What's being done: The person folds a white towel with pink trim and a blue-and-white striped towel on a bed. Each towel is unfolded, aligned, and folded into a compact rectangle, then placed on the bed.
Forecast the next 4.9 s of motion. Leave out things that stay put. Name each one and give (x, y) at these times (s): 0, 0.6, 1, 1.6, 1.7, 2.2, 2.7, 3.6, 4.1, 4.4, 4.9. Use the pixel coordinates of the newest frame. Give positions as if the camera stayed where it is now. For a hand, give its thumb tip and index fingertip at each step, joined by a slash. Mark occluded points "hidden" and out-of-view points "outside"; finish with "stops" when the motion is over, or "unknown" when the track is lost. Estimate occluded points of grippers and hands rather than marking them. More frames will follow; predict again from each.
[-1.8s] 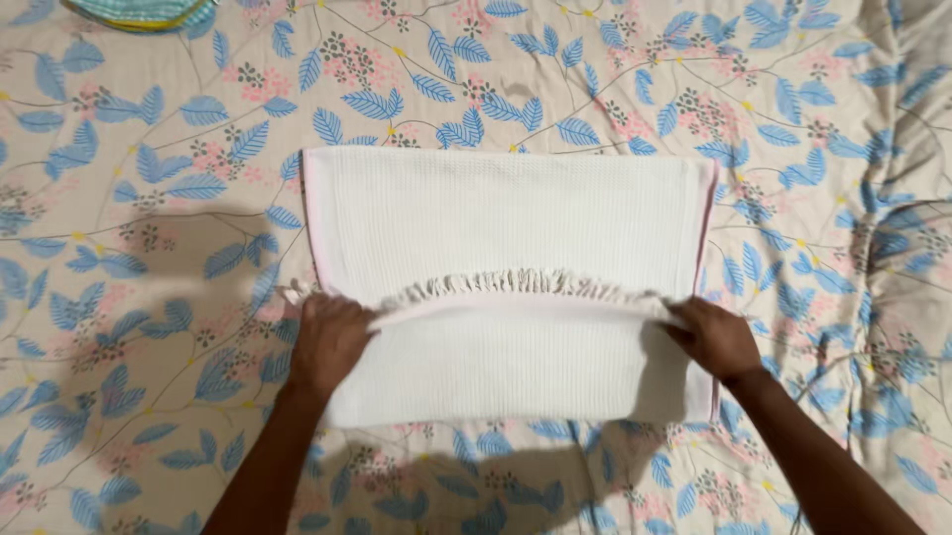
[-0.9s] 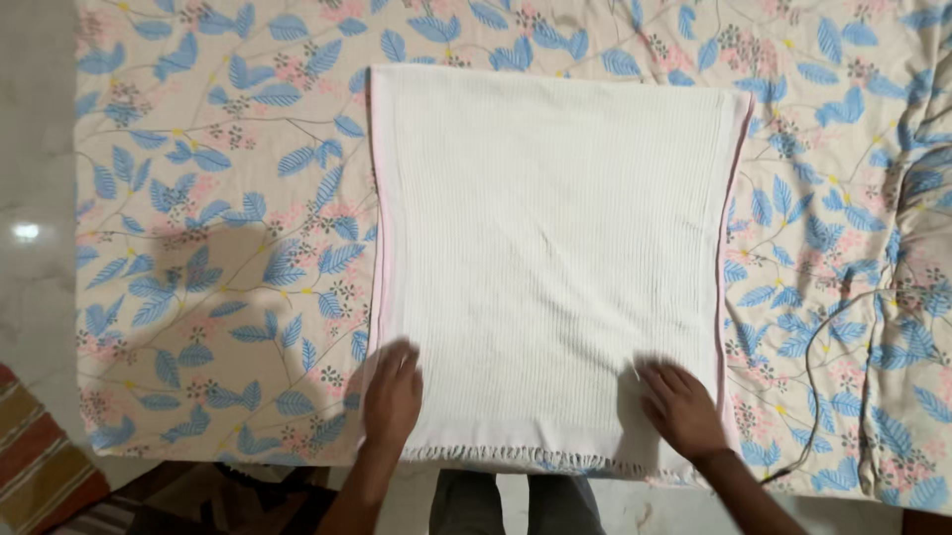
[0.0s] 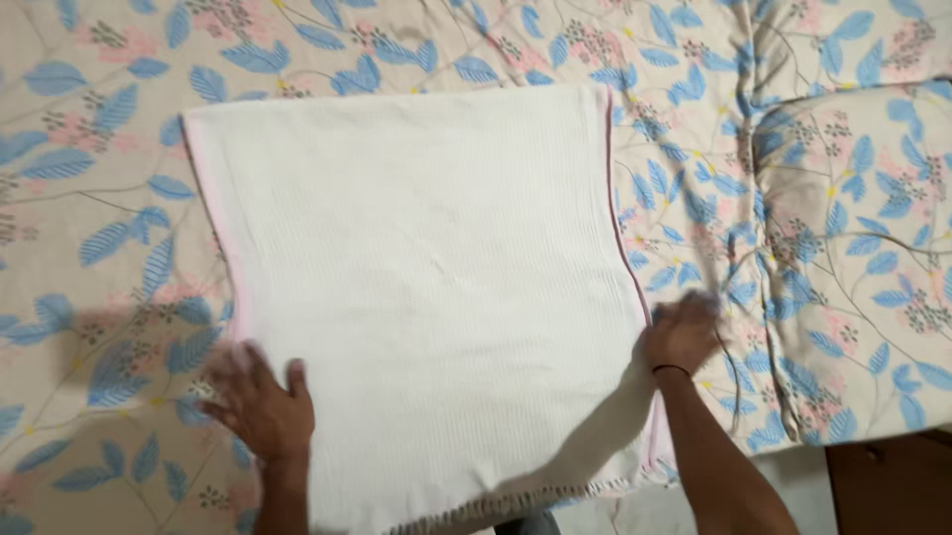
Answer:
white towel with pink trim: (439, 297) (441, 295) (436, 245) (430, 244) (437, 247) (438, 244) (441, 260) (442, 277) (452, 271) (443, 261) (411, 258)
left hand: (300, 361)/(246, 347) (338, 234)/(310, 209) (254, 129)/(211, 93) (189, 103)/(172, 110) (194, 102)/(174, 115) (200, 121)/(186, 140) (176, 108)/(175, 108) (128, 116)/(147, 126) (187, 125)/(188, 120) (186, 123)/(157, 124) (144, 144)/(132, 148)
right hand: (636, 306)/(669, 283) (553, 219)/(570, 189) (593, 92)/(621, 62) (619, 83)/(630, 90) (619, 80)/(629, 88) (617, 87)/(626, 100) (611, 97)/(620, 97) (657, 82)/(661, 95) (639, 98)/(640, 98) (634, 101)/(638, 112) (602, 104)/(604, 130)

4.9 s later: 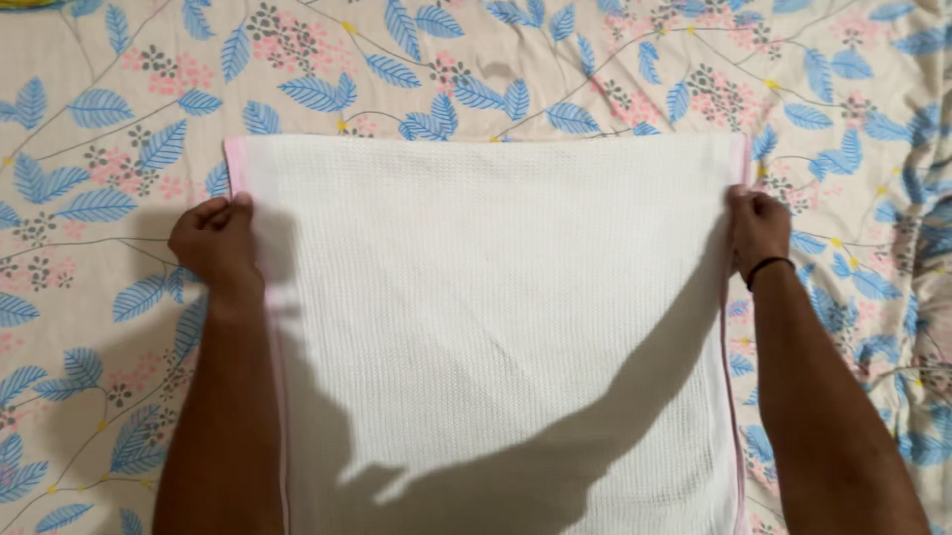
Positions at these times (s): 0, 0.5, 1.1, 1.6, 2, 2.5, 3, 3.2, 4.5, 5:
white towel with pink trim: (498, 342) (527, 366) (542, 401) (548, 391) (538, 366) (546, 406) (555, 421) (556, 394) (559, 341) (583, 448)
left hand: (241, 198)/(229, 200) (300, 264)/(303, 279) (327, 369)/(307, 348) (347, 454)/(345, 420) outside/(343, 498) outside outside (281, 516)/(293, 500) (349, 485)/(357, 464) outside
right hand: (735, 188)/(729, 214) (739, 273)/(738, 295) (725, 367)/(732, 385) (746, 439)/(750, 449) (753, 491)/(764, 487) outside outside (855, 511)/(836, 491) (776, 482)/(772, 465) outside

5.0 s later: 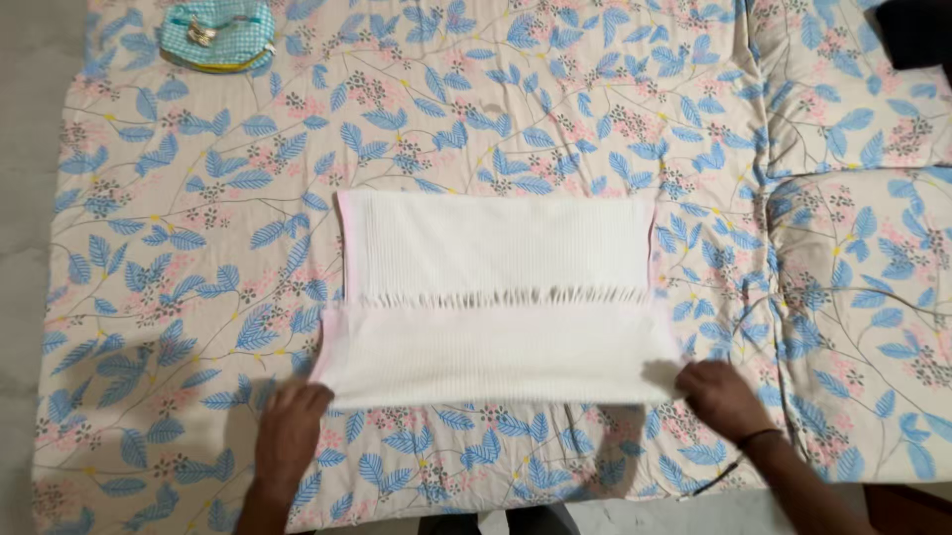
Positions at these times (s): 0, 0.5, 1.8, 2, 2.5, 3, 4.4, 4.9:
white towel with pink trim: (498, 300) (495, 319) (499, 351) (497, 348) (492, 349) (500, 338) (494, 350) (490, 344)
left hand: (313, 409)/(329, 394) (337, 427)/(342, 425) (329, 416)/(334, 404) (330, 416)/(333, 403) (438, 374)/(435, 344) (333, 302)/(315, 289) (333, 306)/(326, 316) (321, 304)/(317, 300)
right hand: (690, 390)/(680, 385) (665, 417)/(650, 404) (677, 392)/(672, 388) (675, 391)/(668, 387) (579, 367)/(574, 340) (663, 299)/(679, 284) (633, 296)/(640, 296) (660, 297)/(670, 299)

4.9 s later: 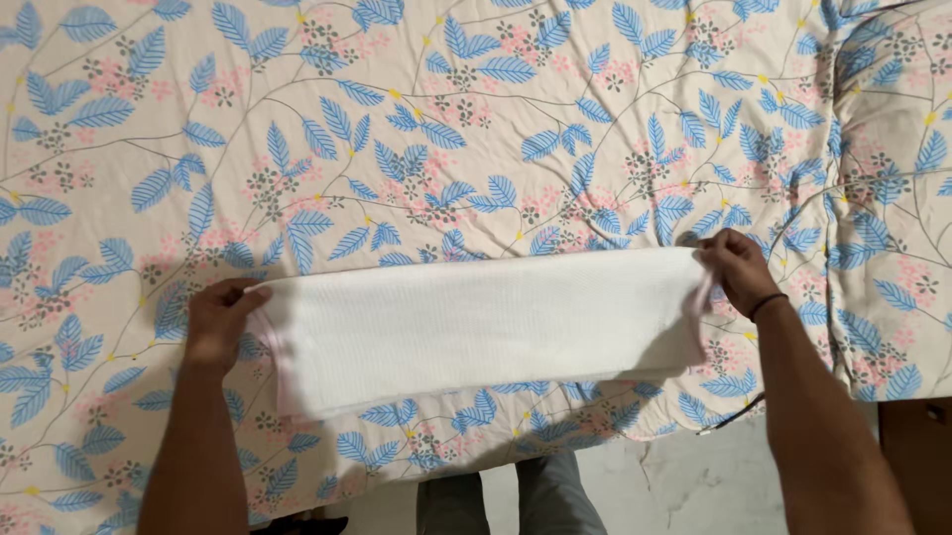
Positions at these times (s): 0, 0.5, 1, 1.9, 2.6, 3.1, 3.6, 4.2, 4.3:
white towel with pink trim: (483, 327) (475, 322) (473, 299) (477, 292) (502, 310) (552, 321) (575, 323) (589, 310) (593, 311)
left hand: (265, 292)/(262, 283) (251, 275)/(258, 278) (256, 246)/(248, 258) (285, 320)/(267, 332) (341, 360)/(321, 332) (504, 376)/(485, 328) (546, 370)/(533, 340) (521, 354)/(483, 300) (524, 368)/(489, 315)
right hand: (701, 253)/(714, 254) (673, 237)/(679, 239) (686, 203)/(680, 212) (679, 289)/(693, 298) (418, 416)/(408, 363) (470, 437)/(473, 406) (581, 394)/(581, 379) (518, 288)/(544, 243) (523, 290)/(547, 246)

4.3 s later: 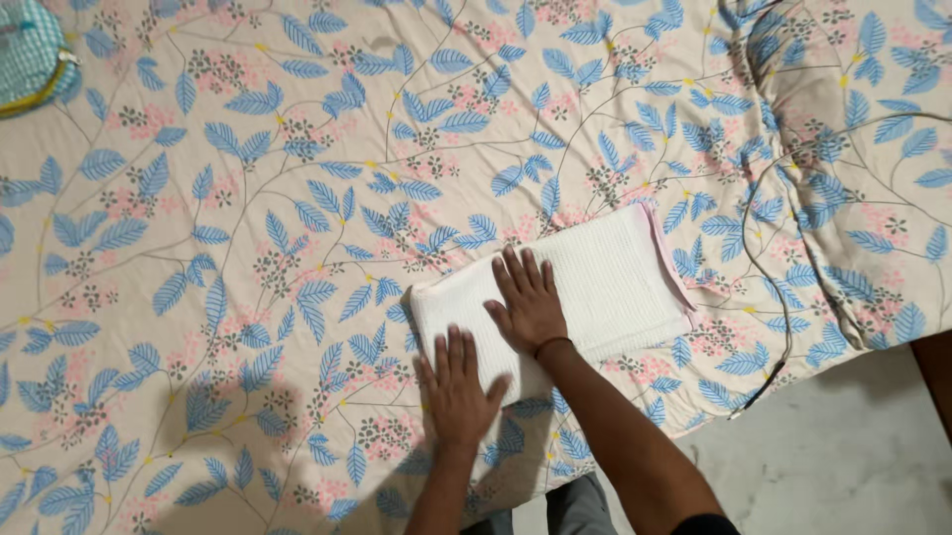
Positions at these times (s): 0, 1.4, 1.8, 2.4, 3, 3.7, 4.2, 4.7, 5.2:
white towel with pink trim: (553, 303) (579, 305) (582, 306) (585, 308) (563, 310) (520, 324) (514, 311) (543, 311) (526, 317)
left hand: (507, 370)/(463, 329) (557, 352)/(529, 313) (594, 354)/(567, 318) (526, 329)/(477, 290) (560, 357)/(534, 317) (479, 325)/(468, 314) (483, 336)/(437, 322) (546, 344)/(489, 300) (499, 337)/(465, 325)
right hand: (489, 301)/(500, 258) (561, 311)/(558, 296) (559, 285)/(545, 281) (550, 301)/(560, 267) (640, 299)/(682, 266) (493, 395)/(485, 362) (490, 309)/(492, 265) (547, 305)/(522, 285) (514, 363)/(507, 333)

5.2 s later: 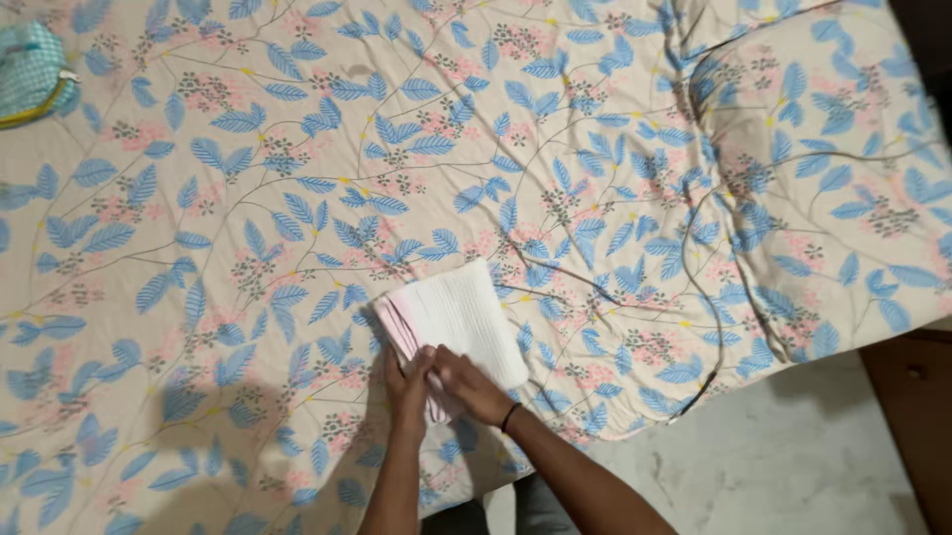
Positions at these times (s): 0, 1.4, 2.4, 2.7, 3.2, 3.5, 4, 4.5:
white towel with pink trim: (452, 334) (360, 339) (359, 347) (368, 349) (261, 400) (244, 422) (217, 436) hidden
left hand: (432, 352)/(406, 340) (340, 367)/(327, 357) (358, 414)/(339, 394) (364, 399)/(319, 369) (249, 447)/(216, 418) (265, 466)/(200, 445) (400, 442)/(379, 403) (731, 506)/(745, 460)
right hand: (445, 378)/(443, 350) (410, 338)/(430, 302) (448, 383)/(436, 370) (431, 381)/(440, 366) (343, 424)/(336, 416) (342, 436)/(324, 423) (430, 438)/(420, 414) (766, 525)/(774, 500)

